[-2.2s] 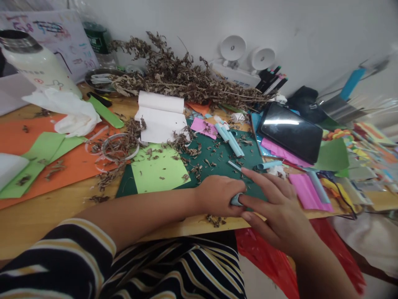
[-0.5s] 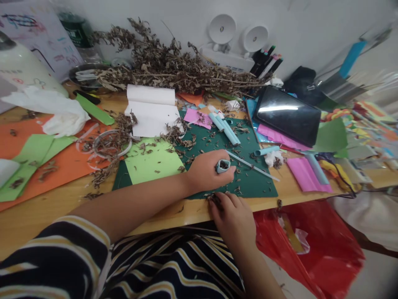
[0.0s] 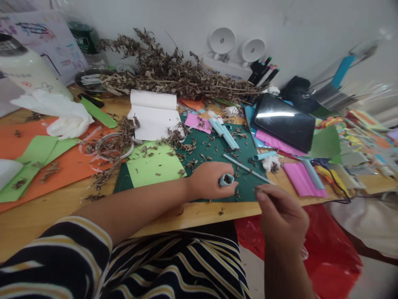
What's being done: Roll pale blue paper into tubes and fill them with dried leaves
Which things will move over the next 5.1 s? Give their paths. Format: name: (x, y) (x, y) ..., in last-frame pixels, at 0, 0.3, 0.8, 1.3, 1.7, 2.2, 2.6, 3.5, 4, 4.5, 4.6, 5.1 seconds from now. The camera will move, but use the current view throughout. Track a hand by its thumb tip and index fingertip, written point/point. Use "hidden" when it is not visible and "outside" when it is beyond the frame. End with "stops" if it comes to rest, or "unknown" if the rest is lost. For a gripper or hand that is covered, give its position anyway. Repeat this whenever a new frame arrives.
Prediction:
pale blue paper tube: (226, 180) (227, 182) (229, 185) (231, 186) (231, 187) (229, 188) (230, 185) (226, 184) (229, 184) (232, 192) (231, 192) (233, 189)
pinch of dried leaves: (257, 190) (230, 176) (227, 183) (230, 183) hidden hidden hidden hidden hidden hidden hidden hidden
left hand: (235, 183)/(227, 182) (235, 187)/(230, 183) (239, 192)/(231, 185) (239, 191)/(230, 185) (238, 194)/(233, 186) (237, 193)/(230, 188) (238, 191)/(231, 184) (235, 190)/(229, 184) (241, 197)/(231, 184) (238, 198)/(234, 189) (238, 198)/(234, 188) (237, 194)/(233, 188)
right hand: (252, 194)/(252, 190) (233, 180)/(232, 174) (235, 188)/(230, 184) (237, 185)/(236, 181) (230, 198)/(229, 190) (229, 188)/(226, 184) (240, 185)/(236, 184) (230, 184)/(228, 183) (231, 191)/(229, 186) (231, 207)/(230, 196) (231, 208)/(228, 196) (262, 184)/(248, 178)

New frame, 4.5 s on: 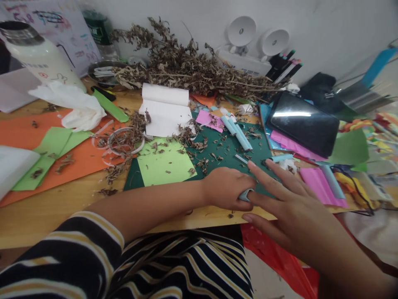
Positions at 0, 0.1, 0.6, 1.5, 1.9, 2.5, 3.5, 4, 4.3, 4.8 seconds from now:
pale blue paper tube: (246, 195) (245, 195) (247, 192) (244, 196) (243, 191) stops
pinch of dried leaves: hidden hidden (200, 143) (195, 145) (264, 187) (247, 185) (250, 188) hidden hidden hidden
right hand: (247, 211)/(245, 200) (246, 212)/(242, 199) (285, 190)/(269, 182) (201, 147)/(199, 149) (267, 181)/(267, 178) (251, 199)/(247, 189) (251, 194)/(249, 188) (252, 203)/(243, 194) (259, 198)/(253, 189) (262, 201)/(255, 189)

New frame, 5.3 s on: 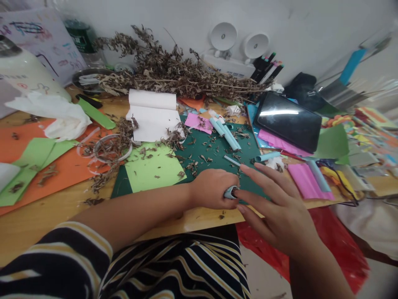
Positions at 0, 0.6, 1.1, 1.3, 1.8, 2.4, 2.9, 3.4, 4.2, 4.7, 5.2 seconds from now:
pale blue paper tube: (231, 193) (232, 194) (227, 176) (224, 178) (227, 190) (228, 187) stops
thin translucent plastic stick: (234, 162) (234, 162) (255, 170) (246, 166) (253, 159) (250, 158) (252, 160) (266, 161) (335, 169) (336, 164) (315, 140)
left hand: (239, 200)/(233, 191) (238, 199)/(232, 193) (241, 183)/(229, 180) (239, 186)/(230, 184) (242, 200)/(231, 197) (240, 195)/(231, 193) (241, 194)/(232, 192) (242, 194)/(234, 192) (234, 194)/(238, 191) (237, 195)/(240, 190) (240, 198)/(238, 192)
right hand: (242, 204)/(235, 194) (272, 213)/(260, 200) (255, 177)/(254, 171) (256, 172)/(253, 169) (258, 169)/(263, 180) (261, 168)/(259, 170) (259, 164)/(265, 179) unknown

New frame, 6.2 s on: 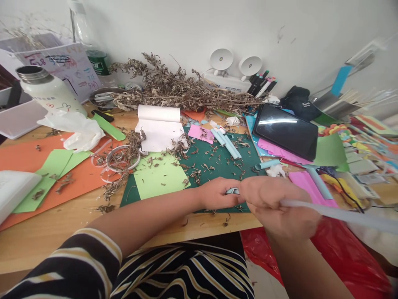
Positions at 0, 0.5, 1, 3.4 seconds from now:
thin translucent plastic stick: (320, 210) (355, 184) (354, 189) (317, 201)
right hand: (314, 214)/(282, 217) (291, 185)/(273, 200) (303, 193)/(279, 206) (288, 201)/(273, 209)

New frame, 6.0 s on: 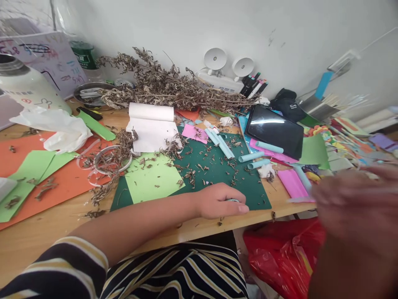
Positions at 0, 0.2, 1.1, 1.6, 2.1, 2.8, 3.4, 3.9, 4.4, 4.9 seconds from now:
pale blue paper tube: (233, 201) (231, 215) (227, 203) (233, 200) (205, 142) (188, 129) (172, 138) stops
thin translucent plastic stick: hidden (274, 173) (255, 187) stops
pale blue paper tube: (251, 156) (251, 156) (251, 156) (251, 156) (251, 156) (250, 149) (236, 153) (248, 156) stops
left hand: (247, 213)/(230, 214) (241, 225)/(226, 220) (229, 207)/(222, 200) (233, 209)/(232, 205) (205, 152)/(201, 146) (193, 142)/(192, 131) (199, 184)/(198, 166) (195, 163)/(194, 163) (212, 146)/(204, 146) (210, 147)/(206, 151)

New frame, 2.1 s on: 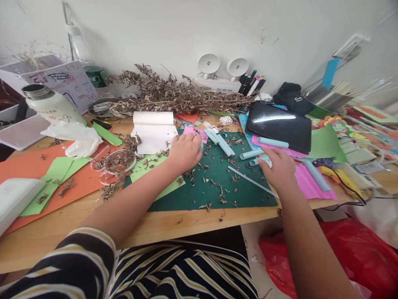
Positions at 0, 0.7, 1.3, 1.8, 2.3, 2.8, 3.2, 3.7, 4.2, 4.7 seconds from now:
pale blue paper tube: (200, 141) (184, 131) (170, 140) stops
pale blue paper tube: (251, 154) (249, 146) (234, 150) (245, 152) stops
left hand: (201, 151)/(197, 146) (190, 143)/(189, 133) (198, 182)/(197, 165) (192, 162)/(191, 162) (206, 144)/(200, 145) (204, 145)/(203, 150) (203, 146)/(200, 148) (204, 146)/(201, 149) (201, 145)/(199, 149) (197, 145)/(196, 152)
right hand: (259, 160)/(260, 149) (248, 150)/(247, 145) (229, 152)/(226, 145) (203, 152)/(199, 147) (202, 155)/(201, 144) (209, 150)/(206, 150) (213, 148)/(215, 156) (206, 153)/(208, 159) (210, 153)/(216, 160) (213, 151)/(213, 158)

